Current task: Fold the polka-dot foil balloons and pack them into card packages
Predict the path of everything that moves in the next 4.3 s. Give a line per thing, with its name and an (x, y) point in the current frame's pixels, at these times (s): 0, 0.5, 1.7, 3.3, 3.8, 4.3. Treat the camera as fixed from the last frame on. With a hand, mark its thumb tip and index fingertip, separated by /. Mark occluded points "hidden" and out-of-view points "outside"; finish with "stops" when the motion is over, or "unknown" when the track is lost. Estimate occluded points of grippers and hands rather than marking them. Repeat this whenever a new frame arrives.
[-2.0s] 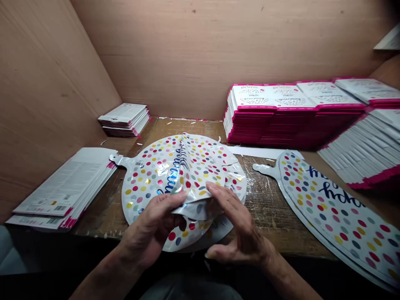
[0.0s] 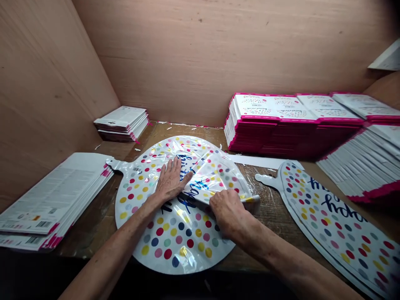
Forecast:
polka-dot foil balloon: (214, 179) (179, 211) (170, 202) (188, 227) (203, 229) (208, 234)
white and pink card package: (55, 191) (55, 191) (55, 191) (58, 194) (62, 190) (162, 193)
left hand: (190, 175)/(180, 162) (179, 205)/(176, 200) (141, 208)/(151, 196) (94, 204)/(88, 199) (67, 204)/(71, 210) (164, 207)/(161, 203)

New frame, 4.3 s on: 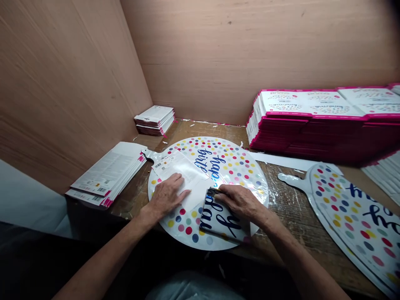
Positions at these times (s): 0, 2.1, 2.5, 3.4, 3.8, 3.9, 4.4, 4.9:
polka-dot foil balloon: (225, 217) (204, 204) hidden hidden hidden hidden hidden hidden
white and pink card package: (184, 179) (199, 165) (199, 177) (223, 208) (230, 212) (234, 213) (231, 206) (244, 211)
white adhesive backing strip: hidden hidden hidden hidden (261, 273) outside hidden hidden
left hand: (187, 189)/(184, 186) (178, 174)/(201, 166) (189, 173)/(206, 175) (228, 206)/(231, 192) (238, 212)/(239, 194) (242, 216)/(244, 198) (226, 260)/(231, 242) (231, 225)/(219, 205)
right hand: (217, 195)/(223, 201) (205, 203)/(199, 185) (195, 207)/(191, 196) (229, 225)/(229, 226) (250, 270)/(266, 272) (261, 278)/(268, 270) (249, 258)/(243, 243) (259, 255)/(254, 242)

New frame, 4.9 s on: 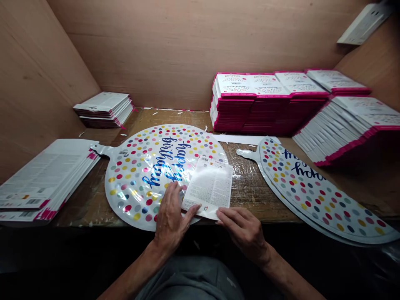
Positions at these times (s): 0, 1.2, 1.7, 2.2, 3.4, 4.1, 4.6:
polka-dot foil balloon: (166, 172) (166, 172) (172, 173) (164, 179) (177, 179) (180, 179) (181, 164)
white and pink card package: (208, 188) (101, 107) (103, 101) stops
left hand: (196, 203)/(184, 189) (86, 110)/(86, 112) (109, 181)/(106, 191) (97, 174)/(102, 183) (150, 142)/(158, 138) (169, 203)/(155, 218) (170, 172)/(159, 197)

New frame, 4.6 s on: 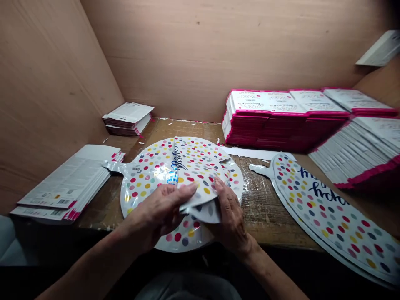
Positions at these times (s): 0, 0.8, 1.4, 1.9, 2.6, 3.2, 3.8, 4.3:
polka-dot foil balloon: (201, 179) (199, 155) (200, 159) (200, 160) (207, 173) (180, 181) (176, 180) (180, 177)
left hand: (195, 188)/(181, 211) (179, 167)/(171, 177) (185, 159)/(179, 147) (186, 155)/(179, 149) (197, 190)/(204, 177) (156, 194)/(160, 192) (150, 184)/(158, 176) (166, 182)/(167, 176)
right hand: (208, 219)/(222, 186) (209, 140)/(210, 143) (227, 159)/(231, 166) (213, 171)/(208, 169) (203, 193)/(203, 180) (196, 181)/(196, 187) (170, 199)/(161, 191) (190, 169)/(193, 177)

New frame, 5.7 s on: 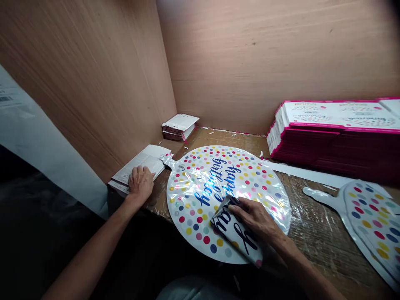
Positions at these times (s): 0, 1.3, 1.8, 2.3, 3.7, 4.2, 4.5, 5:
polka-dot foil balloon: (236, 229) (248, 215) (253, 222) (253, 221) (235, 201) (235, 218) hidden hidden
white and pink card package: (143, 164) (213, 177) (216, 184) (219, 186) (216, 171) (225, 175) (234, 189) (231, 198)
left hand: (156, 173)/(152, 173) (221, 192)/(222, 188) (219, 194)/(215, 191) (224, 204)/(219, 200) (221, 187)/(214, 183) (206, 180)/(243, 191) (220, 185)/(244, 189) (220, 188)/(212, 193)
right hand: (231, 206)/(237, 215) (242, 197)/(239, 193) (246, 201)/(240, 193) (249, 202)/(245, 196) (235, 213)/(246, 185) (238, 223)/(230, 204) unknown

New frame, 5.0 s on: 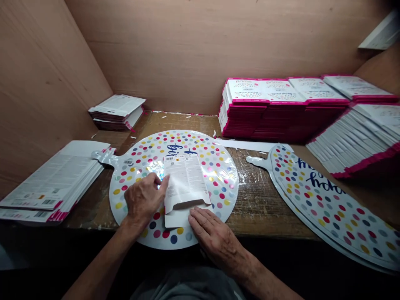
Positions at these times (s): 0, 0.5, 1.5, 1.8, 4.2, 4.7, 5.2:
polka-dot foil balloon: (169, 182) (169, 182) (169, 182) (169, 182) (189, 185) (187, 185) (168, 186)
white and pink card package: (186, 187) (205, 199) (208, 195) (207, 190) (115, 107) stops
left hand: (174, 179)/(168, 187) (205, 191)/(204, 178) (210, 235)/(208, 222) (203, 218)/(199, 222) (135, 203)/(135, 188) (118, 170)/(128, 168) (120, 173)/(122, 167)
right hand: (203, 233)/(190, 221) (211, 218)/(209, 217) (225, 237)/(217, 227) (220, 219)/(217, 216) (111, 178)/(110, 179) (130, 168)/(131, 173) (161, 156)/(164, 160)

